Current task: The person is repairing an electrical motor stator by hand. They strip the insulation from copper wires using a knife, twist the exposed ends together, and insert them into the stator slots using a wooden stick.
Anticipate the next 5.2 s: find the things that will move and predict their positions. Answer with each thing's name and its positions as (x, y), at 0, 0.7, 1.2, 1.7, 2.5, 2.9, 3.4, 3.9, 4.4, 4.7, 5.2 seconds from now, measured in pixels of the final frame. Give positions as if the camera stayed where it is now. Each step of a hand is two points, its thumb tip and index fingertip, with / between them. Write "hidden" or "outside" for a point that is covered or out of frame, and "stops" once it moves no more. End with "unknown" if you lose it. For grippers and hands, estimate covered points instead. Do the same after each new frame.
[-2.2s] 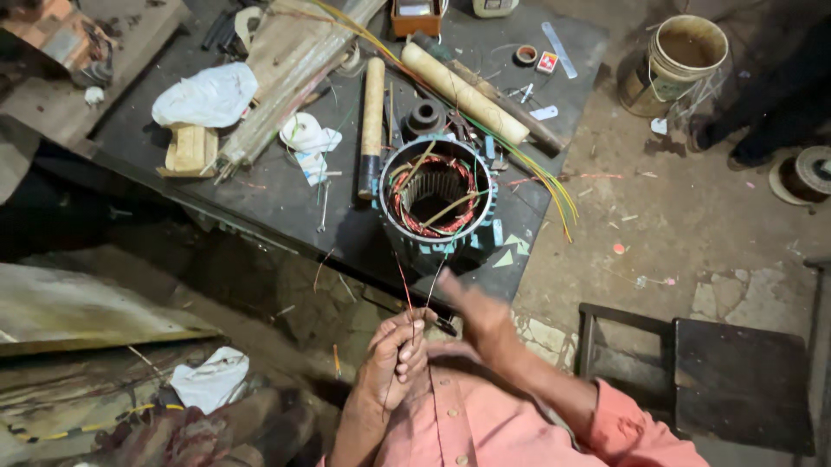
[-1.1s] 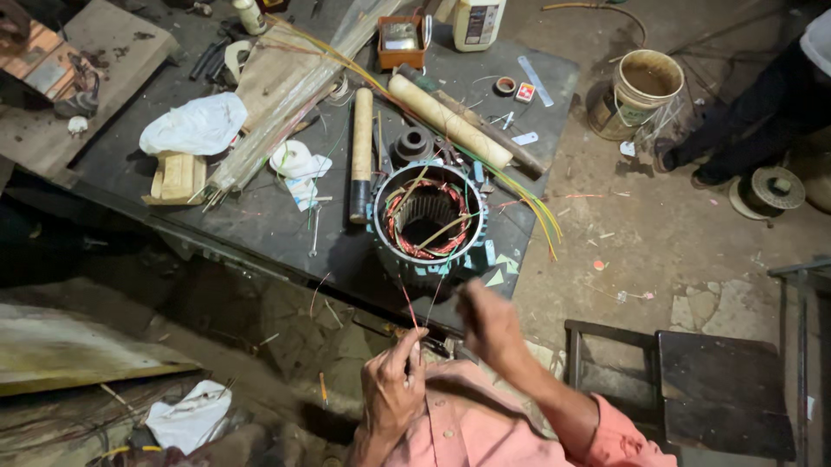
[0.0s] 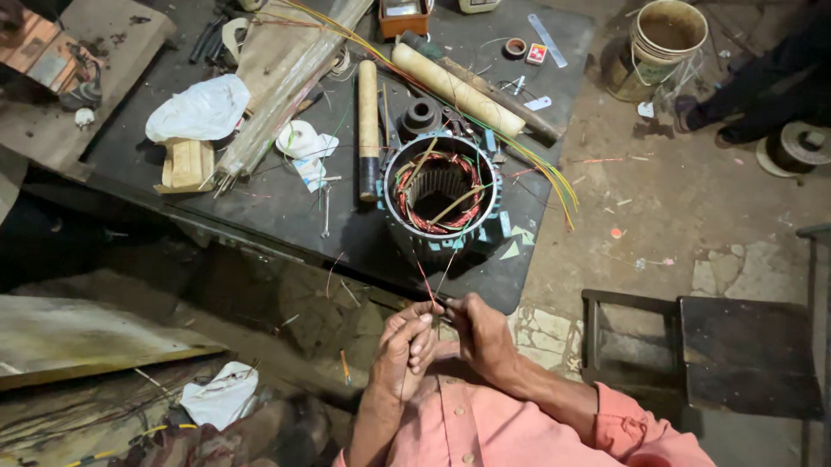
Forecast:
knife with thin dark blade: (444, 304) (446, 302) (451, 302) (500, 286) (477, 269) (454, 300) (461, 289) (448, 297) (448, 308) (453, 286) (444, 300)
left hand: (427, 316)/(439, 311) (425, 320)/(437, 310) (425, 318)/(437, 306) (421, 313)/(428, 293) (441, 340)/(441, 307) (435, 341)/(439, 307) (435, 334)/(436, 308) (429, 326)/(440, 318) stops
right hand: (465, 294)/(468, 293) (462, 289)/(462, 286) (464, 289)/(465, 282) (512, 281)/(500, 286) (486, 301)/(480, 291) (486, 311)/(474, 298) (478, 310)/(472, 298) (467, 310)/(464, 301) (459, 306)/(464, 295) (470, 301)/(463, 294) (470, 302)/(462, 294)

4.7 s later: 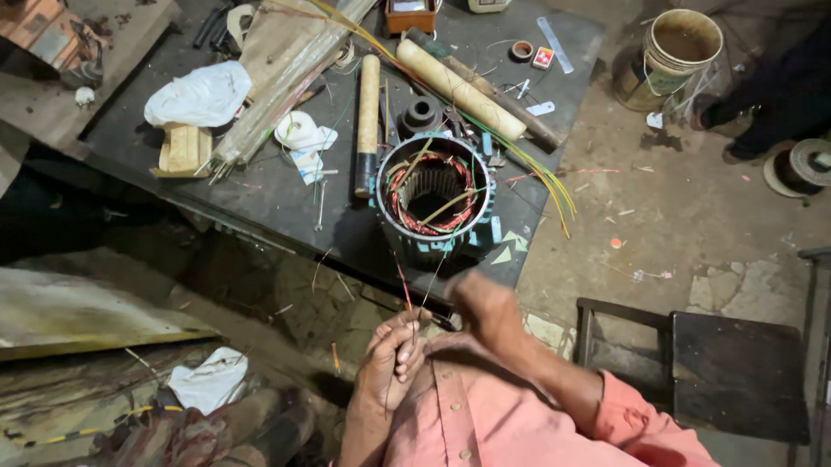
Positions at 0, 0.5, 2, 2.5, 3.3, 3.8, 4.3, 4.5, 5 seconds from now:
knife with thin dark blade: (441, 288) (431, 301) (478, 270) (446, 303) (451, 291) (442, 299) (429, 310) (434, 303) (454, 280)
thin copper lead wire with green sleeve: (432, 283) (433, 282) (449, 283) (445, 284) (441, 282) (441, 280) (438, 281) (435, 282) (423, 269)
left hand: (414, 327)/(429, 319) (414, 326)/(429, 317) (428, 341)/(433, 312) (424, 344)/(425, 312) (412, 339)/(421, 311) (421, 331)/(433, 324) (416, 328)/(431, 321) (417, 329)/(430, 322) (405, 307)/(403, 291)
right hand: (457, 304)/(451, 297) (457, 305)/(449, 296) (490, 291)/(486, 278) (471, 306)/(469, 299) (468, 309)/(463, 299) (461, 303)/(456, 299) (453, 304)/(454, 296) (456, 309)/(452, 302) (470, 296)/(473, 288)

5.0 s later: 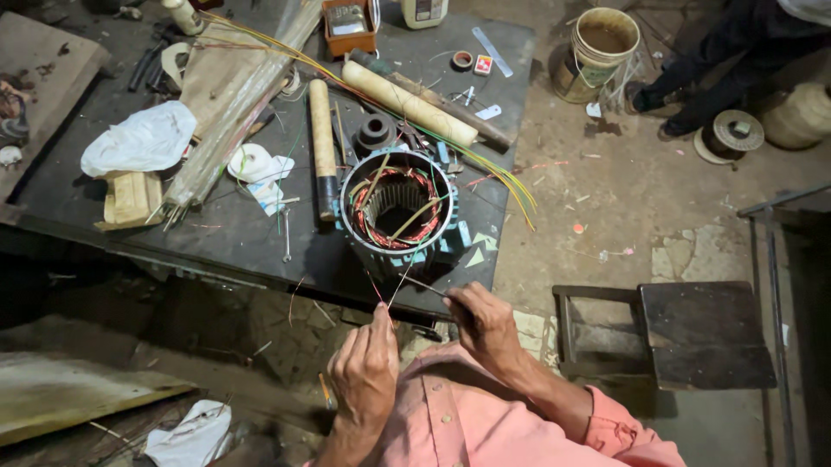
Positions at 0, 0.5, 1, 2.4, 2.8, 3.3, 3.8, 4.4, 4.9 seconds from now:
knife with thin dark blade: (432, 289) (400, 302) (402, 319) (426, 287) (423, 291) (423, 292) (422, 292) (416, 298) (418, 276)
left hand: (388, 324)/(384, 308) (390, 326)/(400, 320) (390, 329)/(402, 322) (390, 333)/(403, 324) (390, 334)/(406, 324) (394, 331)/(403, 318) (393, 334)/(400, 318) (387, 336)/(401, 328) (388, 337)/(403, 328)
right hand: (450, 302)/(452, 294) (422, 306)/(415, 295) (423, 307)/(417, 296) (421, 324)/(424, 303) (432, 314)/(425, 303) (440, 318)/(432, 305) (441, 318)/(428, 300) (425, 317)/(421, 307) (430, 314)/(424, 303)

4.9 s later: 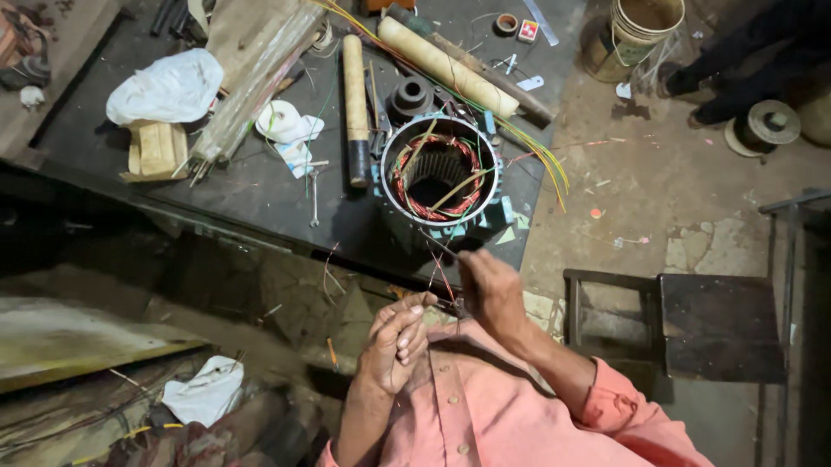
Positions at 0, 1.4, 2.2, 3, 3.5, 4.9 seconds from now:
knife with thin dark blade: (449, 250) (461, 252) (489, 244) (445, 291) (449, 274) (496, 254)
thin copper lead wire with green sleeve: (435, 269) (439, 268) (442, 257) stops
left hand: (415, 309)/(431, 301) (421, 310)/(435, 300) (416, 305)/(422, 284) (425, 328)/(430, 292) (421, 325)/(428, 292) (425, 295)/(450, 296)
right hand: (458, 289)/(453, 278) (463, 283)/(459, 273) (496, 277)/(490, 263) (473, 288)/(464, 273) (468, 287)/(463, 274) (506, 267)/(510, 260)

